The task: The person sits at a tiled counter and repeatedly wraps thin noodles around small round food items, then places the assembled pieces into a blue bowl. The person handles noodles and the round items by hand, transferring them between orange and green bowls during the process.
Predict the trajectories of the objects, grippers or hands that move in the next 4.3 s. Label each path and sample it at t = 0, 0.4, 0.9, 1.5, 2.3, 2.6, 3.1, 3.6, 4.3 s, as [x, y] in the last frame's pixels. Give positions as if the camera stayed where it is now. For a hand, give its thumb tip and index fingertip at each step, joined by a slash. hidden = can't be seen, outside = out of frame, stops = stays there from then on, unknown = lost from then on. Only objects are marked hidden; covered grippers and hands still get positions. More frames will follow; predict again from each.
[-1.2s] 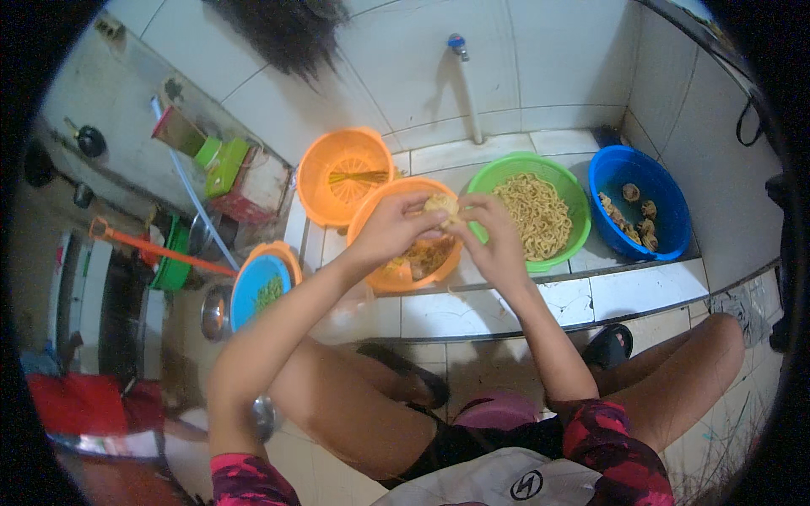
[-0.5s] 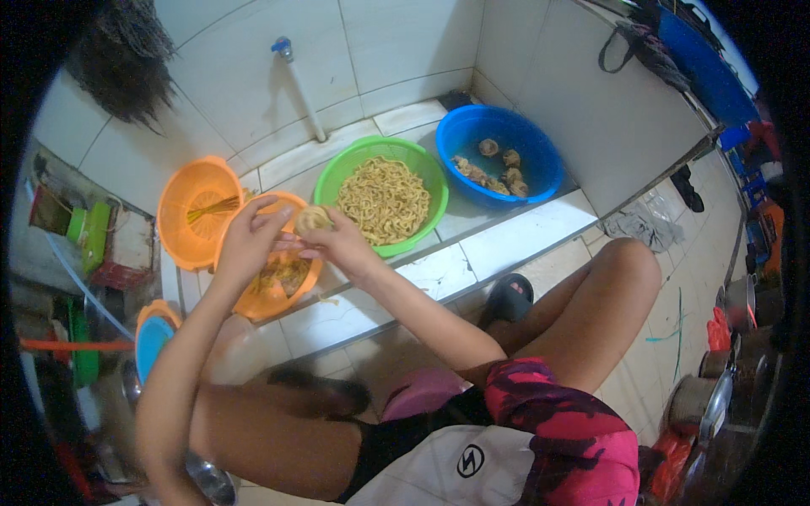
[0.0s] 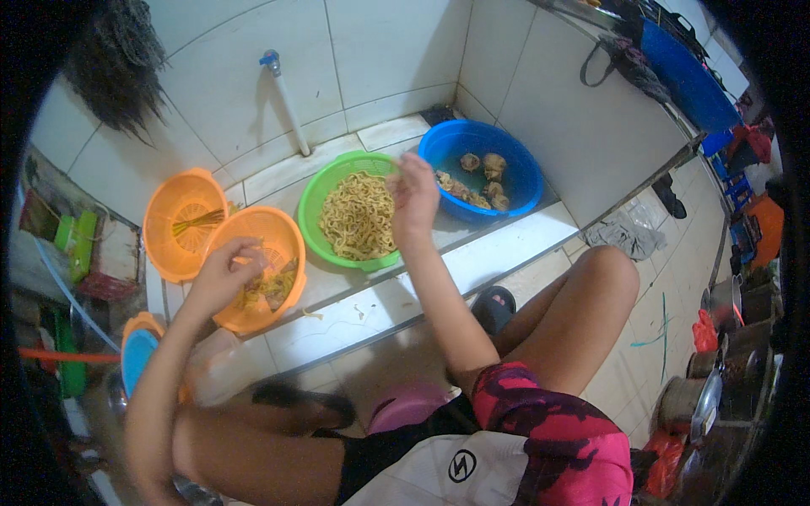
small round brown food piece: hidden hidden hidden hidden [226, 233] [229, 240] [225, 249] [226, 262] [212, 237]
left hand: [263, 267]/[259, 248] [224, 265]/[224, 257] [181, 234]/[180, 224] [215, 254]/[215, 248] [215, 248]/[209, 229] [209, 245]/[215, 230] [215, 258]/[222, 245] [215, 256]/[219, 248] [206, 242]/[205, 232]
right hand: [405, 166]/[404, 157] [332, 219]/[326, 216] [247, 283]/[236, 276] [258, 256]/[256, 249] [226, 215]/[220, 210] [222, 229]/[217, 219] [224, 242]/[216, 220] [222, 251]/[220, 231] [222, 240]/[223, 236]

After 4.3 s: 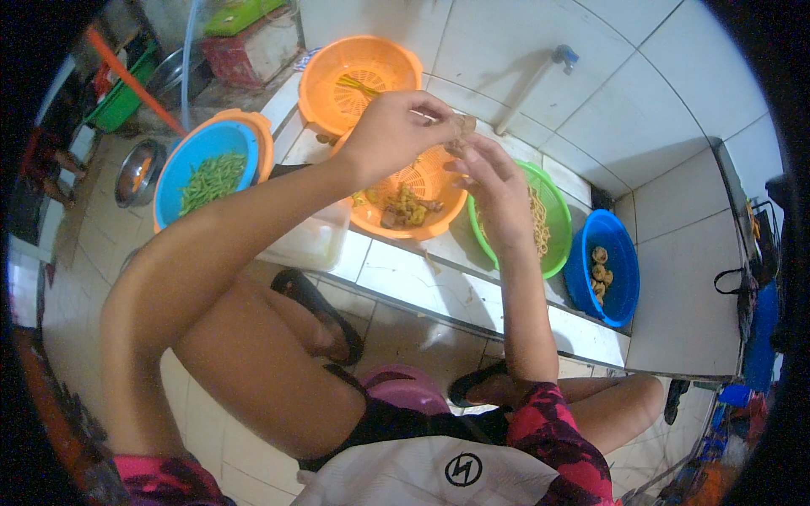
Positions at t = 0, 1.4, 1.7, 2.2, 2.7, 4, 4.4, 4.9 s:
small round brown food piece: [458, 133] [434, 130] [449, 164] [458, 197] [463, 186] [460, 191] [457, 196] [458, 204]
yellowish-green food piece: hidden [446, 172] [484, 186] [477, 186] [481, 185] [478, 195] stops
left hand: [456, 132]/[449, 120] [442, 108]/[441, 114] [448, 144]/[451, 148] [466, 173]/[465, 183] [472, 204]/[471, 176] [465, 207]/[469, 178] [458, 219]/[463, 192] [461, 229]/[467, 201]
right hand: [472, 146]/[461, 140] [439, 178]/[434, 164] [489, 196]/[487, 182] [482, 207]/[480, 191] [478, 203]/[484, 194] [490, 210]/[497, 182] [485, 219]/[494, 200] [481, 206]/[485, 196]

